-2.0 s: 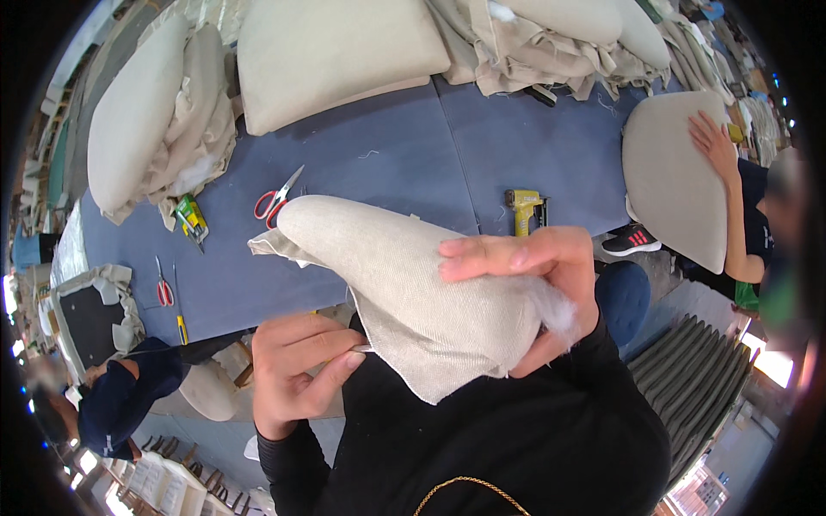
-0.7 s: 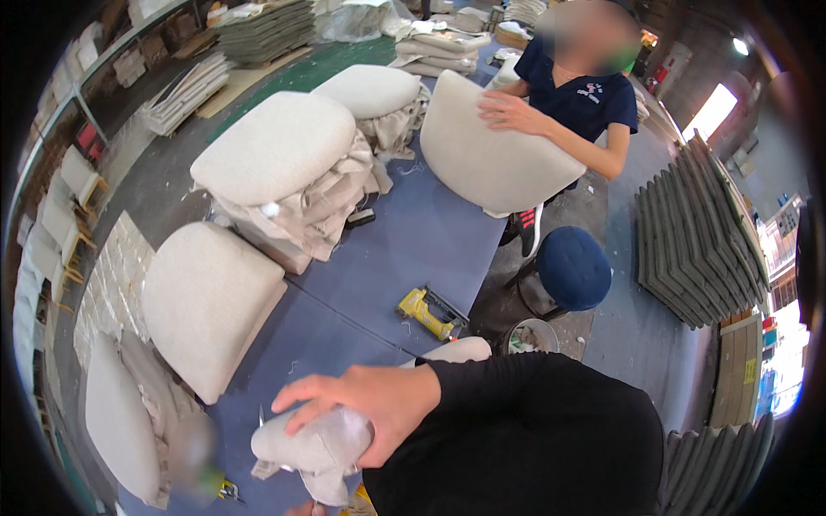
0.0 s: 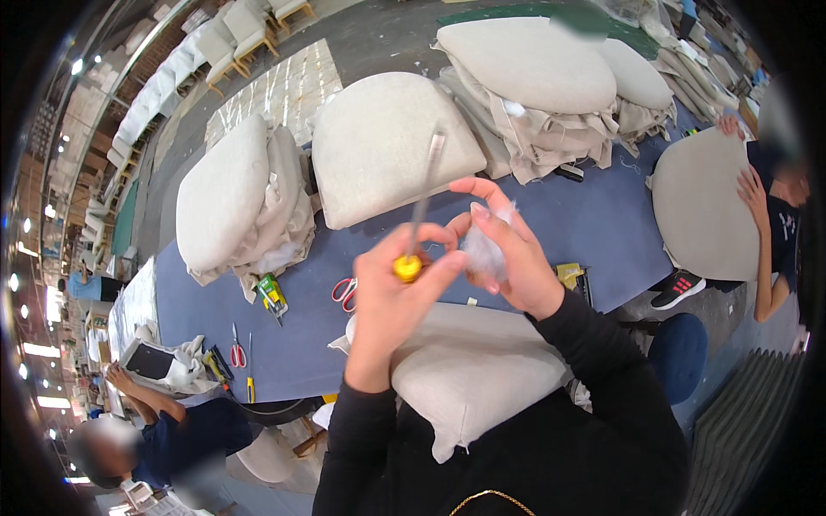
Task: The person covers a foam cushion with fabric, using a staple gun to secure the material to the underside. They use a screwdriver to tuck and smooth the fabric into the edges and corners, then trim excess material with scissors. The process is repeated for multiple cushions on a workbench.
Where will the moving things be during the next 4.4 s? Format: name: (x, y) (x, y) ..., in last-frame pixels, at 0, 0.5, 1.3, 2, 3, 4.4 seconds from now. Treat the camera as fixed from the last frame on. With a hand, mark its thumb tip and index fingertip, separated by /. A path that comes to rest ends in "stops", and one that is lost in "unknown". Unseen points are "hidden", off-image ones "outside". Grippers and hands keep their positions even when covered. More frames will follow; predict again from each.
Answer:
beige fabric-covered cushion: (465, 361) (465, 361) (454, 306) (446, 283) (480, 308) (470, 349)
yellow-handled screwdriver: (412, 250) (460, 258) (407, 168) (461, 319) (455, 352) (436, 412)
tuft of white stuffing: (485, 250) (480, 249) (431, 159) (489, 300) hidden hidden
left hand: (452, 266)/(439, 257) (478, 259)/(465, 261) (429, 173)/(426, 161) (478, 315)/(471, 315) (454, 355)/(451, 348) (440, 415)/(435, 399)
right hand: (475, 216)/(453, 195) (478, 223)/(479, 226) (484, 370)/(483, 327) (493, 280)/(501, 263) (537, 357)/(506, 283) (531, 404)/(485, 348)

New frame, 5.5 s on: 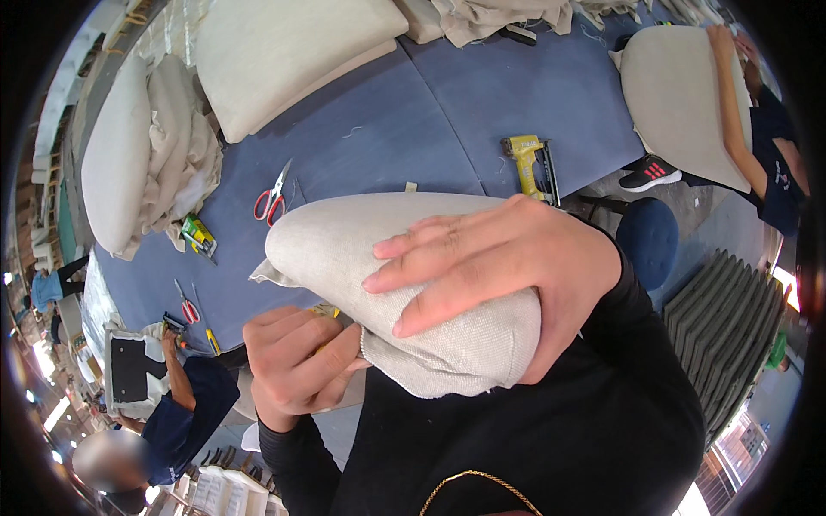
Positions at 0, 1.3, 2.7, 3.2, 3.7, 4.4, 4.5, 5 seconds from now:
beige fabric-covered cushion: (400, 277) (388, 253) (374, 275) (419, 250) stops
yellow-handled screwdriver: (360, 356) (362, 359) (304, 201) (388, 94) (343, 116) (368, 143) (472, 42) (286, 157)
tuft of white stuffing: hidden (413, 211) (399, 144) (453, 57) (420, 108) (327, 159) (318, 165) (187, 223)
left hand: (372, 356)/(355, 330) (366, 367)/(358, 352) (322, 206)/(316, 217) (446, 111)/(398, 78) (398, 126)/(387, 145) (358, 171)/(357, 136) (311, 178)/(306, 155) (205, 267)/(167, 228)
right hand: (497, 370)/(416, 324) (467, 341)/(468, 193) (435, 285)/(353, 138) (445, 21)/outside (421, 41)/(402, 62) (383, 116)/(382, 95) (489, 10)/(455, 33) (211, 221)/(190, 194)

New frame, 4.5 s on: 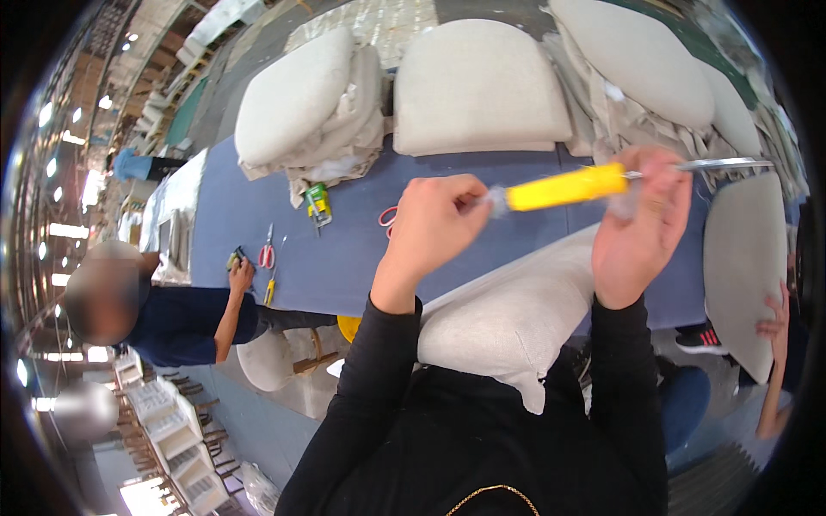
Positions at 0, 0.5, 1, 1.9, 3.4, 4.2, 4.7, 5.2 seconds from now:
beige fabric-covered cushion: (510, 316) (510, 316) (512, 239) (520, 246) (490, 221) (518, 220) (510, 230) (510, 249)
yellow-handled screwdriver: (626, 175) (515, 181) (608, 236) (544, 304) (504, 277) (524, 293) (518, 289) (543, 322)
tuft of white stuffing: (497, 201) (434, 173) (561, 218) (507, 279) hidden (458, 217) (458, 217) hidden
left hand: (486, 207)/(490, 191) (441, 200)/(422, 163) (440, 238)/(462, 203) (477, 214)/(486, 202) (431, 213)/(441, 202) (428, 174)/(436, 167) (438, 181)/(450, 173) (465, 303)/(479, 242)
right hand: (639, 164)/(620, 167) (446, 182)/(444, 158) (568, 221)/(565, 227) (508, 280)/(507, 266) (509, 298)/(508, 274) (529, 312)/(534, 289) (522, 311)/(528, 285) (548, 338)/(552, 312)

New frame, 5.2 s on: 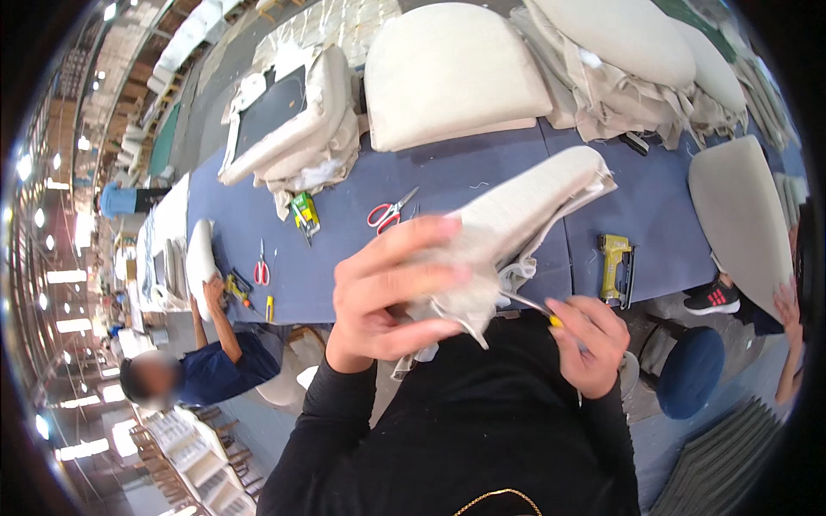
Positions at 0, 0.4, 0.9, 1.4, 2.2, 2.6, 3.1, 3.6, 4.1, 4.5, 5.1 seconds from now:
beige fabric-covered cushion: (497, 245) (505, 278) (504, 276) (494, 273) (500, 283) (503, 282) (514, 269) (522, 272) (577, 280) (595, 278) (604, 280)
yellow-handled screwdriver: (545, 312) (598, 361) (625, 374) (625, 376) (620, 382) (619, 379) (618, 378) (643, 386) (654, 295) (654, 279) (662, 263)
left hand: (457, 311)/(462, 245) (487, 381)/(513, 270) (501, 379)/(526, 274) (495, 375)/(514, 261) (495, 381)/(520, 264) (494, 381)/(520, 264) (507, 373)/(490, 274) (509, 381)/(511, 282) (505, 387)/(553, 335) (540, 366)/(594, 346) (567, 344)/(624, 295)
right hand: (552, 327)/(552, 301) (598, 373)/(599, 350) (623, 389)/(628, 361) (622, 387)/(628, 361) (613, 395)/(621, 367) (619, 394)/(624, 366) (613, 391)/(619, 365) (633, 391)/(650, 374) (628, 295)/(619, 295) (630, 272)/(621, 277) (654, 264)/(636, 262)

